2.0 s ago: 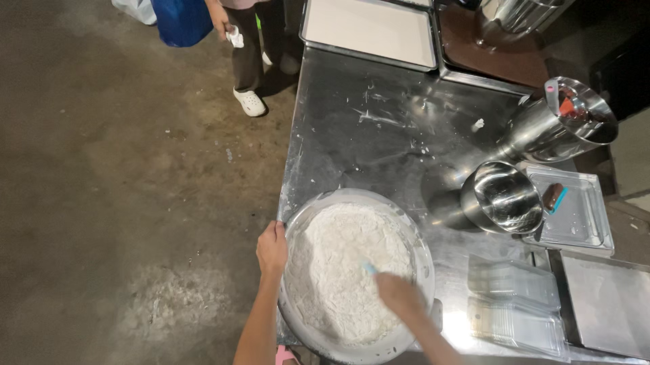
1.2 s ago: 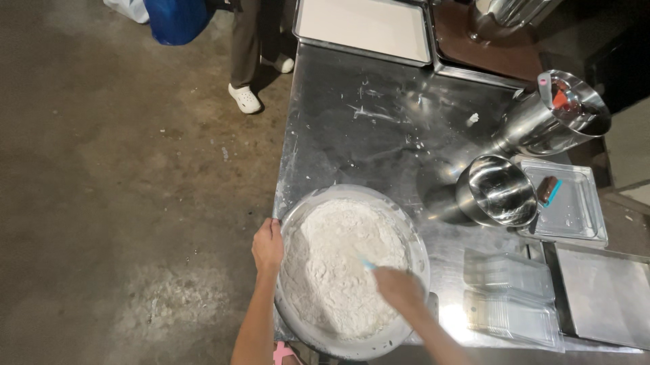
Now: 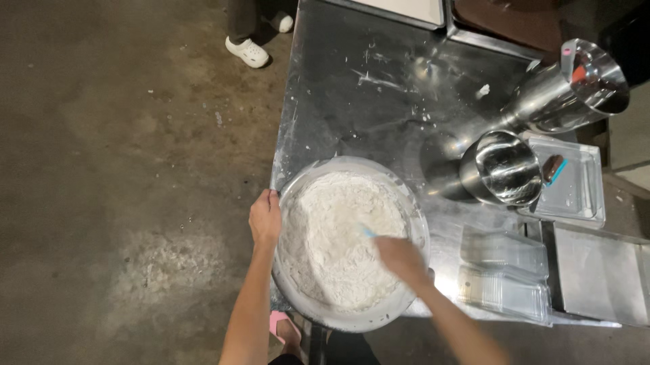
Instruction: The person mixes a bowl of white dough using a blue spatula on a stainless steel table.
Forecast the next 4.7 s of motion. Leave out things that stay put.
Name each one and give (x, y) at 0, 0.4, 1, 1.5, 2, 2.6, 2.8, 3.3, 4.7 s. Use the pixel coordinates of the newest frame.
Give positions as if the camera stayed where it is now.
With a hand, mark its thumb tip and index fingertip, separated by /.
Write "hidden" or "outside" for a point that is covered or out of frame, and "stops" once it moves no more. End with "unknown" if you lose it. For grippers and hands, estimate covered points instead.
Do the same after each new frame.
blue spatula: (367, 232) (384, 233) (351, 250) (365, 256) (383, 264) (417, 234) (400, 220) (364, 253) (367, 208)
large bowl of white dough: (350, 243) (353, 246) (350, 248) (353, 251) (352, 248) (352, 249) (352, 254) (350, 253) (358, 259)
left hand: (272, 190)/(274, 195) (275, 194)/(277, 198) (273, 195)/(275, 199) (274, 200)/(277, 205) (272, 199)/(275, 202) (275, 200)/(277, 204) (278, 202)/(279, 206) (272, 202)/(273, 207) (280, 206)/(281, 214)
right hand: (381, 243)/(386, 255) (391, 235)/(396, 247) (362, 258)/(370, 270) (379, 258)/(387, 264) (395, 268)/(409, 271) (436, 253)/(436, 262) (417, 234)/(419, 239) (384, 262)/(387, 256) (383, 214)/(381, 207)

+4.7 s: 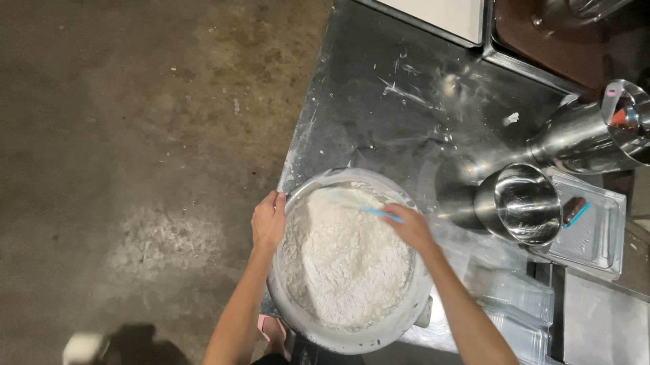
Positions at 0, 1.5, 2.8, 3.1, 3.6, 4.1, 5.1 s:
blue spatula: (368, 210) (303, 231) (403, 289) (397, 248) (412, 248) (361, 307) (364, 307)
large bowl of white dough: (350, 261) (346, 264) (340, 261) (342, 262) (340, 267) (349, 272) (351, 281)
left hand: (280, 193)/(280, 201) (266, 200)/(278, 204) (265, 208)/(275, 208) (269, 206)/(277, 207) (276, 207)/(277, 210) (276, 224)/(280, 222) (259, 264)/(266, 257)
right hand: (382, 219)/(381, 211) (319, 219)/(311, 213) (424, 288)/(439, 297) (417, 247)/(419, 241) (435, 262)/(421, 249) (375, 308)/(368, 304) (376, 326)/(380, 329)

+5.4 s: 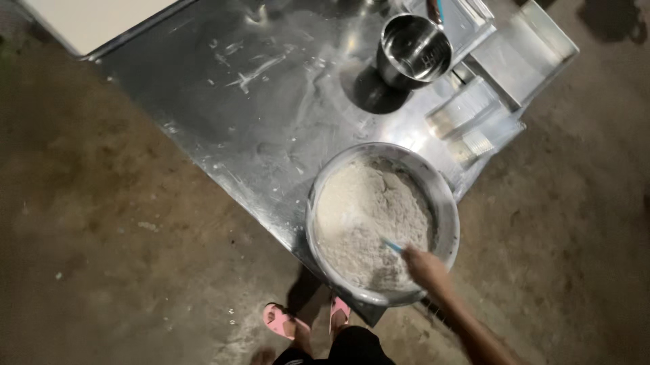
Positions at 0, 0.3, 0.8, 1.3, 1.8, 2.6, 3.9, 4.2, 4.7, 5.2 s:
blue spatula: (390, 245) (382, 240) (402, 265) (372, 236) (340, 232) (345, 206) (376, 247) (371, 245) (391, 251) (381, 259)
large bowl of white dough: (383, 223) (383, 223) (373, 244) (369, 216) (361, 188) (368, 182) (359, 188) (359, 188) (359, 188) (357, 192)
left hand: (268, 295)/(274, 291) (250, 314)/(253, 316) (282, 242)/(285, 240) (305, 160)/(304, 166) (363, 131)/(362, 133) (368, 129)/(362, 134) (204, 254)/(192, 265) (208, 253)/(196, 256) (321, 115)/(319, 115) (356, 116)/(353, 119)
right hand: (404, 247)/(408, 253) (398, 250)/(398, 253) (410, 269)/(413, 276) (384, 244)/(373, 253) (349, 242)/(348, 253) (345, 214)/(348, 223) (378, 273)/(373, 279) (374, 275)/(371, 277) (387, 282)/(378, 299) (385, 285)/(378, 306)

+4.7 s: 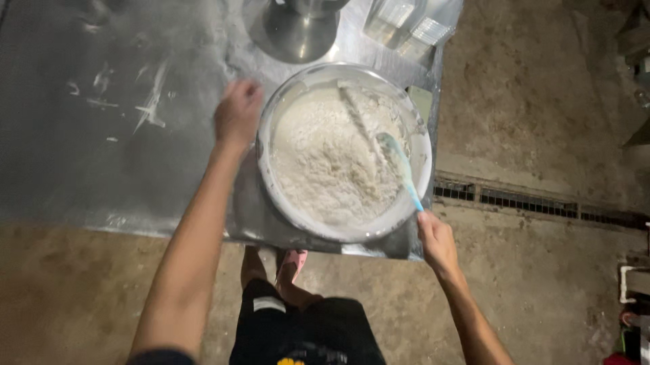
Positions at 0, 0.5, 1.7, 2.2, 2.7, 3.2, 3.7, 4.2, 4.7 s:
blue spatula: (408, 182) (403, 194) (406, 118) (394, 104) (419, 147) (380, 89) (359, 222) (409, 158) (345, 179)
large bowl of white dough: (344, 153) (346, 149) (340, 145) (337, 144) (336, 144) (332, 146) (337, 149) stops
left hand: (258, 92)/(256, 91) (293, 65)/(292, 68) (297, 66)/(290, 73) (297, 62)/(289, 70) (294, 61)/(286, 68) (292, 65)/(284, 72) (297, 63)/(288, 72) stops
right hand: (422, 215)/(420, 231) (421, 218)/(425, 238) (446, 128)/(430, 116) (446, 106)/(408, 100) (452, 158)/(440, 147) (411, 96)/(380, 87) (372, 222)/(365, 227) (431, 178)/(426, 164) (367, 199)/(358, 184)

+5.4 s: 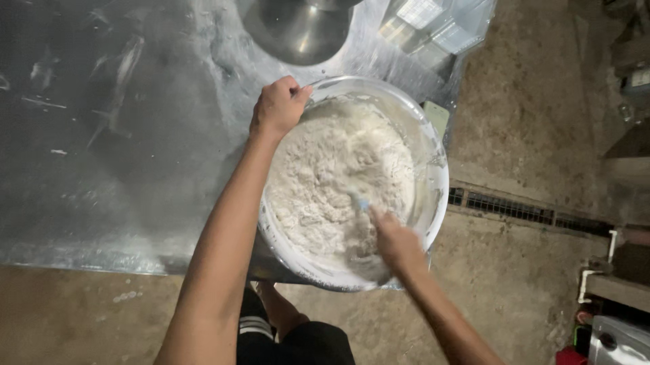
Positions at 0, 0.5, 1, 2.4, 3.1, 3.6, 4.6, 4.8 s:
blue spatula: (362, 204) (363, 226) (394, 199) (403, 208) (383, 247) (416, 232) (427, 229) (395, 183)
large bowl of white dough: (351, 184) (353, 184) (351, 186) (354, 190) (358, 188) (368, 177) stops
left hand: (310, 90)/(297, 97) (309, 90)/(297, 97) (309, 93)/(297, 98) (310, 96)/(297, 101) (317, 91)/(304, 95) (326, 86)/(313, 94) (327, 80)/(317, 87) (327, 80)/(317, 88)
right hand: (381, 224)/(372, 211) (388, 235)/(386, 224) (400, 214)/(400, 218) (415, 223)/(424, 218) (400, 262)/(408, 260) (420, 255)/(409, 262) (435, 254)/(431, 246) (401, 199)/(396, 194)

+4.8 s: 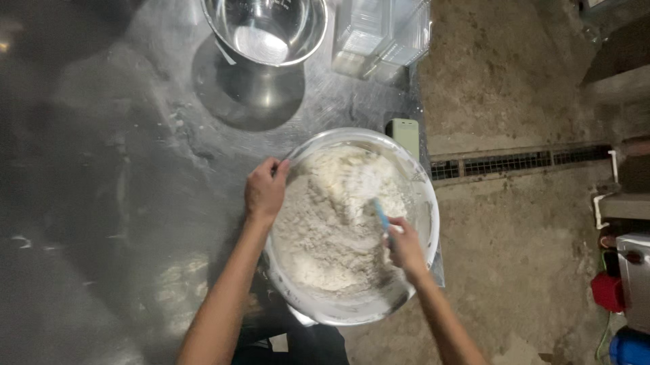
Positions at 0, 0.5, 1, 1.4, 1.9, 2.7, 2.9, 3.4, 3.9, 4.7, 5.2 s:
blue spatula: (381, 214) (396, 265) (392, 208) (347, 253) (425, 234) (409, 279) (436, 239) (338, 214) (429, 243) (405, 280) (389, 209)
right hand: (390, 228)/(386, 223) (414, 281)/(409, 270) (405, 215)/(397, 212) (370, 273)/(354, 255) (446, 251)/(437, 250) (436, 299)/(429, 284) (457, 260)/(450, 256) (350, 224)/(343, 218) (457, 252)/(450, 244) (414, 288)/(418, 285) (410, 214)/(421, 217)

